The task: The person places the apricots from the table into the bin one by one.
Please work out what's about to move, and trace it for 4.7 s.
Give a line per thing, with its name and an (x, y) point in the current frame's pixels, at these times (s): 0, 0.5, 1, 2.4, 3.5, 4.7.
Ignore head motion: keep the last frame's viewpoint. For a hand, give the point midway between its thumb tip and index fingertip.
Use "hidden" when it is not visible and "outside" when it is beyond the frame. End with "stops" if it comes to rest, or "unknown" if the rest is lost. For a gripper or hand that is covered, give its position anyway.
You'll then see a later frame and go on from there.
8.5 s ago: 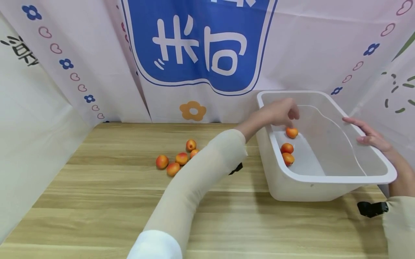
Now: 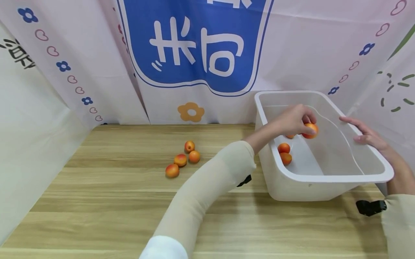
orange-red apricot: (310, 130) (305, 132) (294, 134) hidden hidden (281, 131)
left hand: (309, 129) (304, 131) (293, 132) (284, 131) (274, 124) (198, 132)

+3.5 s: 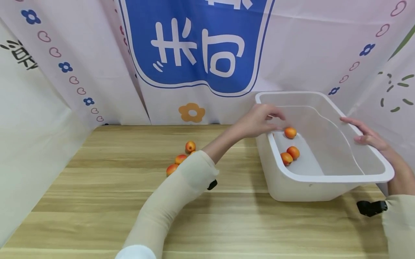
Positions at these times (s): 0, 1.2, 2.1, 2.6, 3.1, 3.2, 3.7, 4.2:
orange-red apricot: (191, 147) (191, 147) (191, 147) (191, 146) (189, 145) (190, 143) (196, 135) (208, 131)
left hand: (275, 124) (199, 132) (187, 140) (187, 143) (186, 142) (187, 140) (193, 135) (204, 130)

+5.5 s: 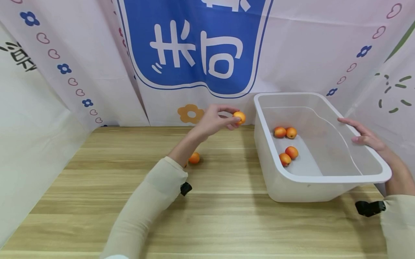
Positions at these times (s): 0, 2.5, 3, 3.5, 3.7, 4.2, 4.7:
orange-red apricot: (239, 118) (305, 122) (305, 125) (300, 127) (298, 128) (291, 132) (286, 135)
left hand: (235, 116) (301, 121) (302, 122) (298, 125) (295, 126) (288, 130) (284, 133)

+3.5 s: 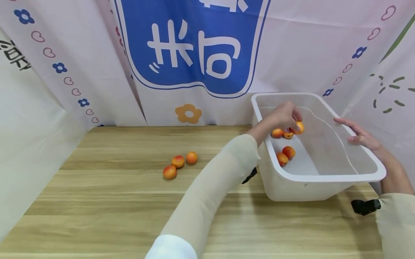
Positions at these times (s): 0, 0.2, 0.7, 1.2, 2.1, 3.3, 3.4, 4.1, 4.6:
orange-red apricot: (297, 127) (295, 128) (288, 132) (283, 134) (275, 145) stops
left hand: (295, 125) (292, 126) (285, 130) (281, 133) (282, 127) (212, 130) (203, 135) (178, 153) (174, 159)

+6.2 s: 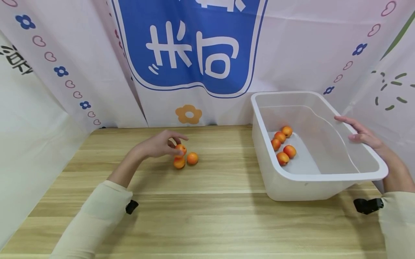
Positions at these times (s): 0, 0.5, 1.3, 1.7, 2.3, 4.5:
orange-red apricot: (180, 150) (188, 141) (208, 132) (219, 127) (236, 118) (298, 131)
left hand: (181, 147) (188, 142) (206, 131) (217, 125) (234, 117) (299, 131)

